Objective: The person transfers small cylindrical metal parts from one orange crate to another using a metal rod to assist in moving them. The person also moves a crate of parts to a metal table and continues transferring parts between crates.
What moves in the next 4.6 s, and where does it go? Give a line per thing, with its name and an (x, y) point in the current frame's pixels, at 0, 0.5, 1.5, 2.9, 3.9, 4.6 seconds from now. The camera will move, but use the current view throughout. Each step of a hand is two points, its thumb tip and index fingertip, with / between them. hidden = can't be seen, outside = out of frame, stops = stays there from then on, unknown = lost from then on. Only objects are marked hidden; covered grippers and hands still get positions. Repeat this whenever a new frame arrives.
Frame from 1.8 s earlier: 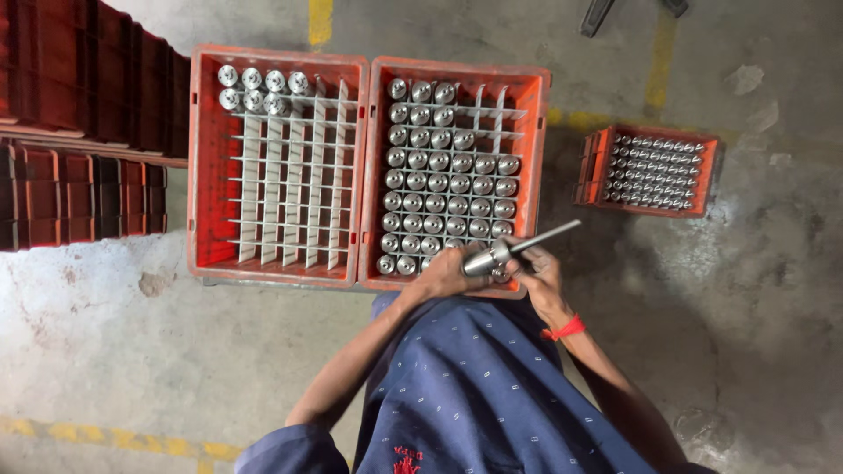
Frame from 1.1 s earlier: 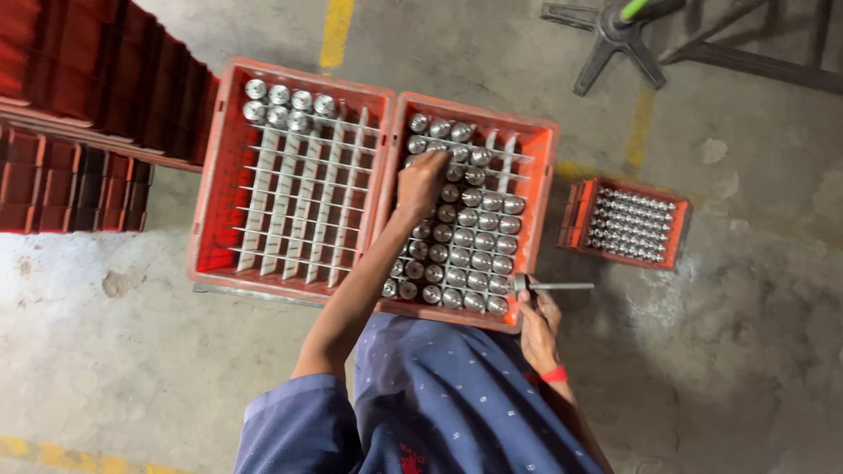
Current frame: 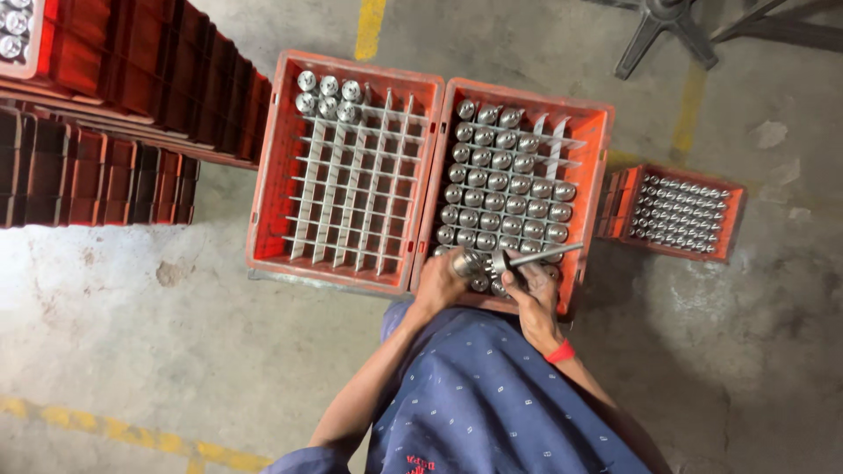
metal rod tool with round head: (532, 257) (543, 253) (600, 275) (542, 261) (591, 268) (570, 273)
small shiny metal cylinder: (465, 265) (503, 278) (533, 102) stops
small shiny metal cylinder: (348, 112) (348, 112) (348, 112) (498, 284) (547, 148) (547, 148)
small shiny metal cylinder: (352, 91) (352, 91) (352, 91) (352, 91) (352, 91) (358, 109)
left hand: (479, 269)/(474, 252) (517, 300)/(506, 279) (407, 96)/(374, 73) (507, 302)/(506, 283) (410, 114)/(392, 74) (370, 131)/(355, 101)
right hand: (504, 276)/(507, 253) (523, 278)/(521, 253) (573, 281)/(573, 264) (518, 290)/(515, 259) (559, 280)/(563, 260) (541, 280)/(545, 261)

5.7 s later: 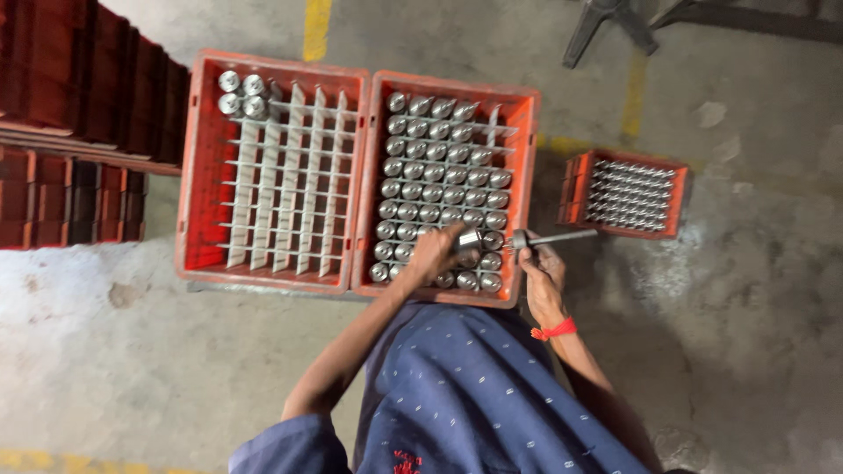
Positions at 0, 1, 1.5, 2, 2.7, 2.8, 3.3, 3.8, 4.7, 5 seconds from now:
metal rod tool with round head: (548, 238) (539, 265) (521, 269) (469, 241) (566, 244) (564, 250) (548, 261) (516, 265) (472, 258) (504, 246)
small shiny metal cylinder: (468, 241) (502, 152) stops
small shiny metal cylinder: (254, 107) (254, 107) (230, 132) (425, 272) (456, 151) (475, 131) (484, 129) stops
small shiny metal cylinder: (229, 104) (229, 104) (229, 104) (229, 104) (229, 104) (229, 104) (229, 104) (230, 95) (430, 277) (458, 268)
left hand: (482, 256)/(472, 224) (280, 112)/(243, 82) (252, 138)/(227, 121) (434, 285)/(426, 265) (442, 169)/(468, 130) (461, 147)/(488, 109) (346, 115)/(327, 86) (248, 103)/(218, 78) (437, 289)/(436, 264) (464, 287)/(462, 260)
right hand: (519, 252)/(522, 233) (512, 273)/(515, 257) (493, 279)/(497, 262) (440, 270)/(442, 242) (543, 251)/(540, 238) (541, 258)/(541, 244) (521, 273)/(520, 257) (491, 276)/(491, 261) (445, 285)/(446, 254) (479, 273)/(481, 244)

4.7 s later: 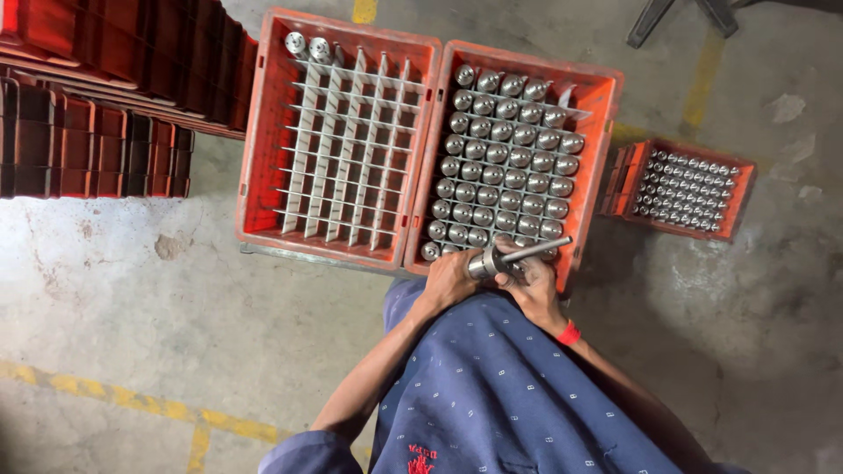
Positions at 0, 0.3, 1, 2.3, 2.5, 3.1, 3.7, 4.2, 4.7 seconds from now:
metal rod tool with round head: (527, 252) (560, 241) (649, 249) (583, 282) (564, 258) (527, 246) (645, 232) (623, 262) (592, 279)
small shiny metal cylinder: (479, 266) (510, 259) (528, 165) (564, 91) stops
small shiny metal cylinder: (319, 49) (319, 49) (319, 49) (322, 49) (345, 126) (485, 260) (571, 120) (583, 118) (583, 118)
left hand: (484, 279)/(484, 253) (512, 279)/(512, 251) (524, 172)/(520, 143) (335, 62)/(307, 31) (380, 136)/(363, 115) (494, 276)/(487, 254) (566, 130)/(584, 96) (379, 75)/(363, 31) (324, 29)/(299, 21)
right hand: (497, 276)/(500, 245) (531, 267)/(534, 237) (616, 252)/(623, 235) (555, 288)/(556, 272) (536, 268)/(538, 252) (498, 273)/(501, 242) (610, 237)/(620, 219) (589, 270)/(594, 251) (566, 285)/(568, 271)

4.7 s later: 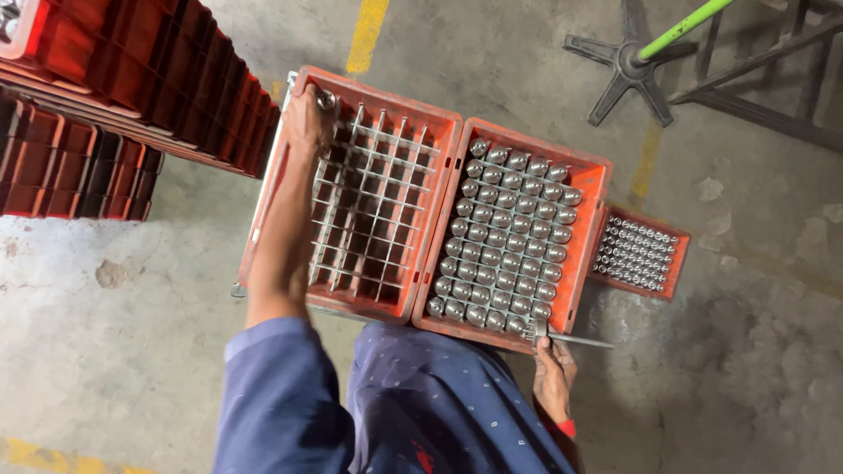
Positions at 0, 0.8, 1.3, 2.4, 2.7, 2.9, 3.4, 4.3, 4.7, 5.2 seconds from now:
metal rod tool with round head: (568, 337) (512, 288) (576, 289) (484, 351) (470, 328) (476, 321) (611, 337) (616, 329) (647, 312) (678, 296)
orange crate of domed metal parts: (511, 237) (511, 237) (511, 237) (494, 241) (502, 231) (510, 231) (540, 290) (522, 310) (583, 357) (636, 271)
small shiny metal cylinder: (324, 101) (464, 311) (491, 296) hidden hidden hidden hidden hidden hidden hidden
left hand: (343, 90)/(320, 80) (472, 319)/(460, 301) (501, 311)/(489, 280) (462, 309)/(470, 278) (418, 312)/(438, 291) (434, 298)/(444, 284) (516, 334)/(529, 313) (445, 312)/(436, 309) (515, 381)/(500, 371) (601, 251)/(576, 246)
right hand: (545, 342)/(545, 328) (485, 313)/(485, 286) (550, 302)/(551, 282) (474, 334)/(458, 340) (470, 307)/(443, 315) (464, 291)/(456, 296) (585, 344)/(583, 347) (598, 340)/(599, 339) (646, 356)/(640, 349) (670, 292)/(674, 289)

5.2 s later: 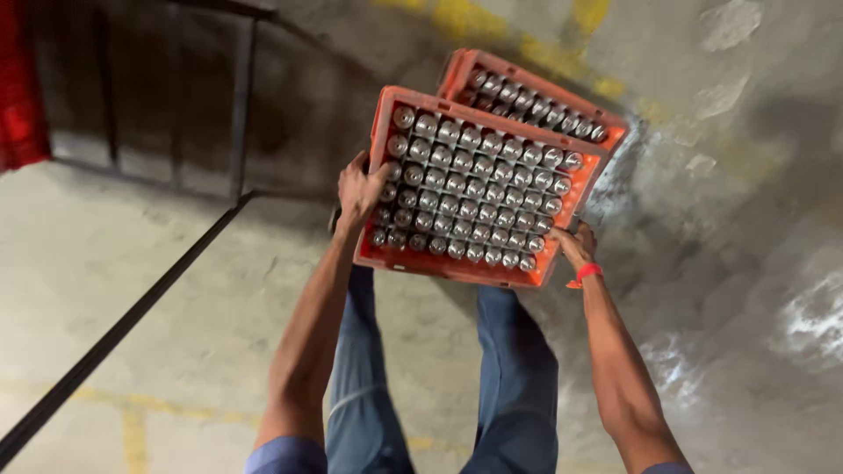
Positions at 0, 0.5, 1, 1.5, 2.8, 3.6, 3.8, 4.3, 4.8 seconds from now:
metal rod tool with round head: (527, 247) (603, 212) (525, 354) (254, 412) outside outside outside (37, 308) outside
orange crate of domed metal parts: (474, 191) (534, 160) (518, 171) stops
left hand: (400, 149)/(370, 131) (482, 114)/(447, 96) (399, 370)/(384, 352) outside/(135, 423) outside outside outside outside outside
right hand: (540, 224)/(556, 215) (582, 187)/(596, 198) (497, 354)/(506, 338) (195, 426)/(223, 416) outside outside outside/(23, 296) outside/(66, 291) outside

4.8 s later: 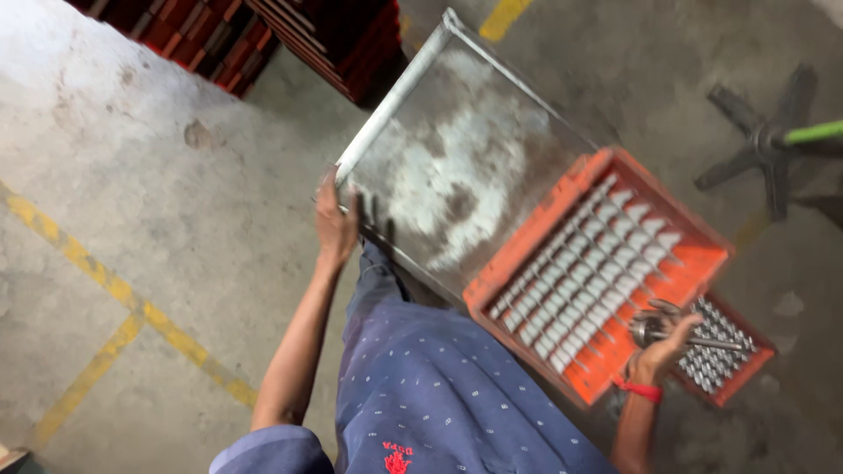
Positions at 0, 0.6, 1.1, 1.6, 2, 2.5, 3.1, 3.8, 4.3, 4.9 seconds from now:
metal rod tool with round head: (682, 337) (423, 38) outside (309, 92) (338, 93) (377, 133) (397, 251) (395, 294) (504, 346) (664, 334)
orange crate of flat-topped metal parts: hidden outside outside outside outside outside (359, 115) (450, 185) (463, 171) (462, 152)
left hand: (354, 188)/(336, 165) outside outside outside outside outside (336, 28)/(332, 5) (529, 136)/(524, 112) (535, 128)/(559, 68) (352, 165)/(333, 149)
right hand: (708, 316)/(656, 300) (417, 2)/(395, 20) outside outside/(321, 10) (301, 74)/(316, 80) (341, 123)/(354, 119) (378, 237)/(373, 235) (388, 256)/(379, 257) (486, 316)/(470, 320) (631, 316)/(651, 304)

